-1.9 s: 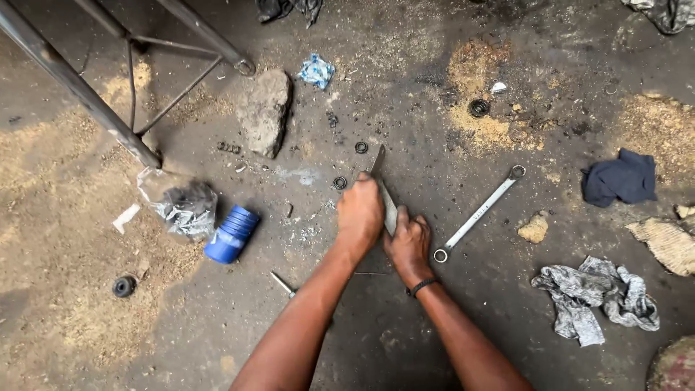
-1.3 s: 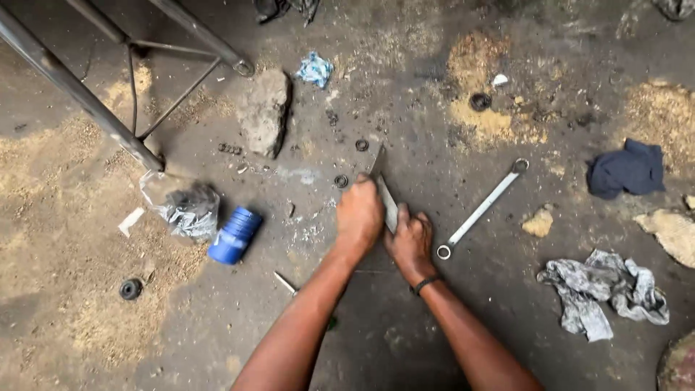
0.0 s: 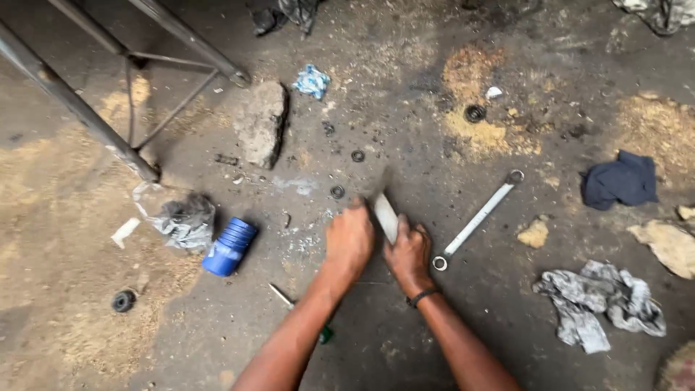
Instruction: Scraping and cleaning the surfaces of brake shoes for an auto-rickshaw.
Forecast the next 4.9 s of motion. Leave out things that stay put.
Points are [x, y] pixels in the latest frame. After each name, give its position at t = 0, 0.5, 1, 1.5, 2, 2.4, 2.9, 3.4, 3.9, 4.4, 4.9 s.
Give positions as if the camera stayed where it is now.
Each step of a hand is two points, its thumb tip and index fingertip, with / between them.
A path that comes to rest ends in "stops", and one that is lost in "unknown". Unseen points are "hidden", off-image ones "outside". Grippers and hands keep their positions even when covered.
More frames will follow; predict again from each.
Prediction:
wide hacksaw blade: [363, 216] [347, 211] [344, 223] [329, 241] [362, 207] [370, 200] [364, 216] [367, 196] [350, 229] [341, 233] [332, 244]
left hand: [358, 220]/[356, 210] [339, 218]/[340, 220] [340, 228]/[340, 206] [365, 208]/[360, 204] [367, 205]/[365, 212] [379, 206]/[371, 203] [369, 218]/[367, 219] [370, 212]/[368, 215] [364, 216]/[364, 213] [364, 216]/[363, 209] [363, 224]/[361, 215]
right hand: [387, 239]/[401, 217] [392, 243]/[408, 219] [383, 245]/[400, 223] [381, 218]/[403, 211] [387, 237]/[398, 211] [390, 238]/[398, 206] [393, 234]/[397, 213] [390, 235]/[399, 214] [388, 234]/[401, 210] [390, 231]/[402, 211] [385, 228]/[402, 208]

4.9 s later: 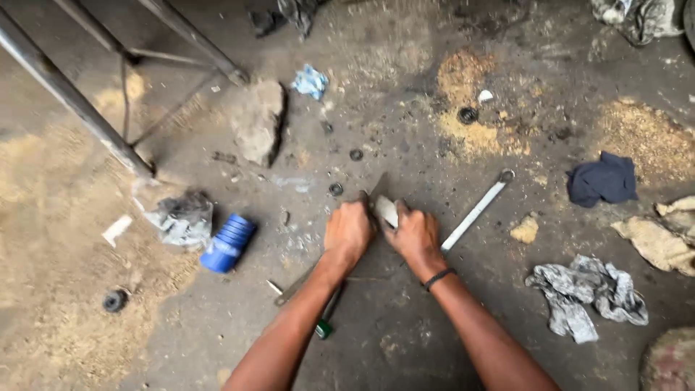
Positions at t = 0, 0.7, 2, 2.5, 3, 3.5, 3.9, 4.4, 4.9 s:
wide hacksaw blade: [333, 239] [331, 241] [343, 239] [326, 247] [322, 246] [345, 231] [325, 242] [337, 237] [352, 219]
left hand: [364, 219]/[361, 211] [365, 226]/[363, 208] [364, 230]/[359, 226] [360, 217]/[358, 216] [354, 215]/[353, 212] [361, 214]/[358, 214] [359, 215]/[358, 205] [364, 213]/[358, 204] [359, 215]/[357, 211]

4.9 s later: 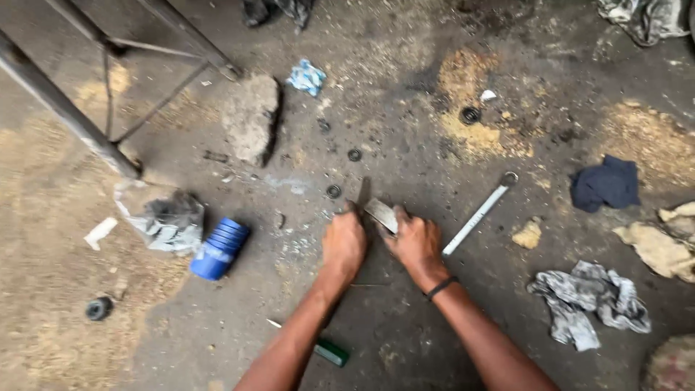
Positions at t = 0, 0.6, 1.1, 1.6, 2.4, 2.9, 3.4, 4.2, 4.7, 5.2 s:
curved grey brake shoe: [383, 216] [384, 215] [390, 218] [386, 217] [401, 238] [403, 270] [419, 290] [438, 317] [419, 345] [434, 371]
wide hacksaw blade: [350, 226] [359, 214] [367, 225] [363, 210] [331, 270] [383, 344] outside outside outside outside
dark strip of sandpaper: [330, 312] [330, 312] [330, 312] [330, 312] [330, 312] [330, 312] [330, 312] [330, 312] [331, 302] [403, 324]
left hand: [357, 222]/[355, 217] [363, 219]/[358, 216] [365, 223]/[360, 213] [364, 211]/[361, 210] [331, 237]/[326, 243] [381, 255]/[376, 253] [392, 283]/[380, 281] [275, 325]/[261, 297] [336, 336]/[330, 324] [418, 388]/[426, 369]
right hand: [383, 228]/[403, 209] [388, 233]/[400, 208] [389, 231]/[402, 207] [392, 237]/[400, 208] [418, 212]/[410, 222] [411, 253]/[400, 252] [424, 269]/[410, 272] [459, 292]/[447, 290] [432, 323]/[412, 324] [468, 385]/[434, 345]

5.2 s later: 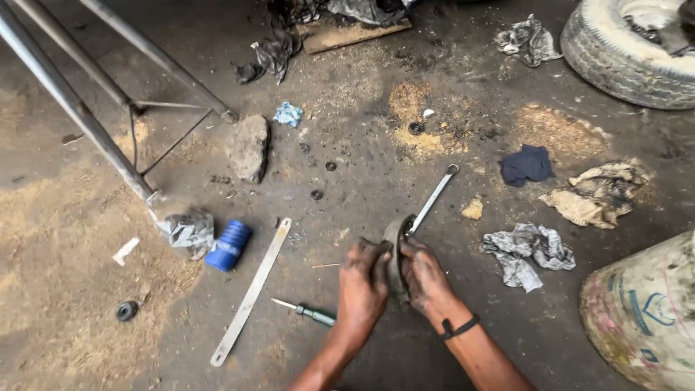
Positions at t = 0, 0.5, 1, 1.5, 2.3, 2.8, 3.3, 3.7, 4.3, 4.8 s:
curved grey brake shoe: [394, 256] [395, 278] [407, 247] [405, 269] [426, 251] [414, 259] [412, 260] [415, 260] [420, 258] [417, 271]
dark strip of sandpaper: [380, 264] [379, 240] [403, 280] [381, 251] [383, 255] [391, 233] [391, 246] [391, 248] [394, 243] [401, 211]
left hand: [382, 258]/[386, 246] [382, 238]/[383, 236] [405, 274]/[406, 262] [391, 243]/[387, 240] [399, 241]/[397, 234] [399, 228]/[401, 229] [397, 240]/[398, 237] [401, 238]/[398, 244] [405, 234]/[400, 243] [411, 207]/[404, 216]
right hand: [415, 255]/[394, 244] [406, 257]/[396, 265] [428, 256]/[411, 245] [428, 260]/[411, 250] [432, 235]/[416, 236] [420, 241]/[406, 240] [425, 246]/[406, 236] [416, 253]/[405, 246] [425, 247]/[410, 234] [429, 251]/[415, 239]

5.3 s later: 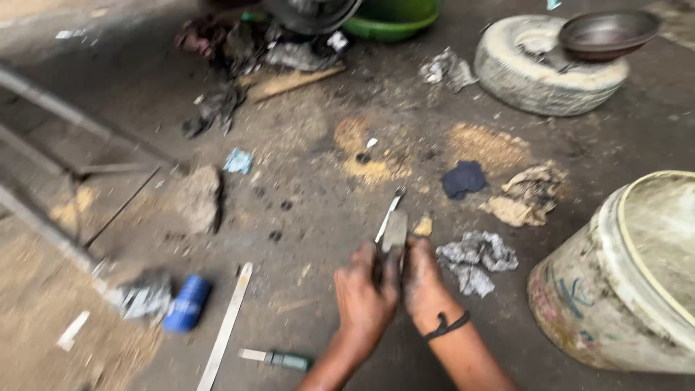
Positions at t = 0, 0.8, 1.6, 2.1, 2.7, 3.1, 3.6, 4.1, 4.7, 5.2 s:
curved grey brake shoe: [394, 239] [401, 197] [433, 160] [477, 77] [494, 51] [481, 94] [481, 86] [475, 97] [490, 71] [489, 81]
curved grey brake shoe: [557, 61] [557, 61] [557, 61] [557, 61] [557, 61] [557, 61] [557, 61] [557, 61] [557, 61] [516, 48]
dark strip of sandpaper: [381, 265] [377, 154] [455, 31] [460, 38] outside outside [481, 2] [485, 40] [416, 96] [421, 113]
left hand: [388, 250]/[374, 260] [390, 139]/[382, 142] [459, 35]/[456, 31] [470, 22]/[462, 34] outside outside outside/[487, 9] [486, 33]/[484, 37] [425, 87]/[415, 101] [427, 110]/[423, 114]
right hand: [411, 240]/[392, 237] [415, 176]/[397, 176] [447, 104]/[433, 116] [508, 37]/[484, 51] outside [498, 47]/[481, 48] [500, 36]/[481, 37] [494, 78]/[490, 72] [491, 55]/[495, 64] [512, 66]/[521, 57]

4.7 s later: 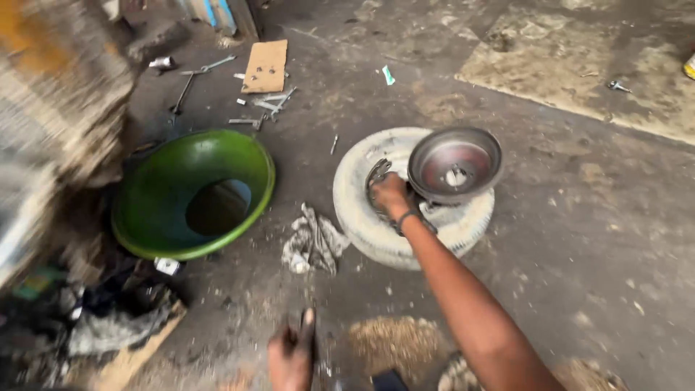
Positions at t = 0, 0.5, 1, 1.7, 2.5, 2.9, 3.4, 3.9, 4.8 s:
curved grey brake shoe: [425, 220] [393, 199] [392, 227] [388, 333] outside outside outside outside outside
dark strip of sandpaper: [303, 337] [319, 328] [337, 264] [374, 326] [349, 378] outside outside outside outside
left hand: [309, 318]/[305, 341] [325, 319]/[323, 326] [351, 254]/[344, 270] [369, 306]/[366, 313] [356, 363]/[347, 372] outside outside outside outside
right hand: [370, 183]/[378, 185] [399, 204]/[403, 190] [409, 236]/[405, 225] [398, 284]/[392, 276] [405, 326]/[387, 324] [387, 363]/[376, 339] outside/[389, 383] outside outside

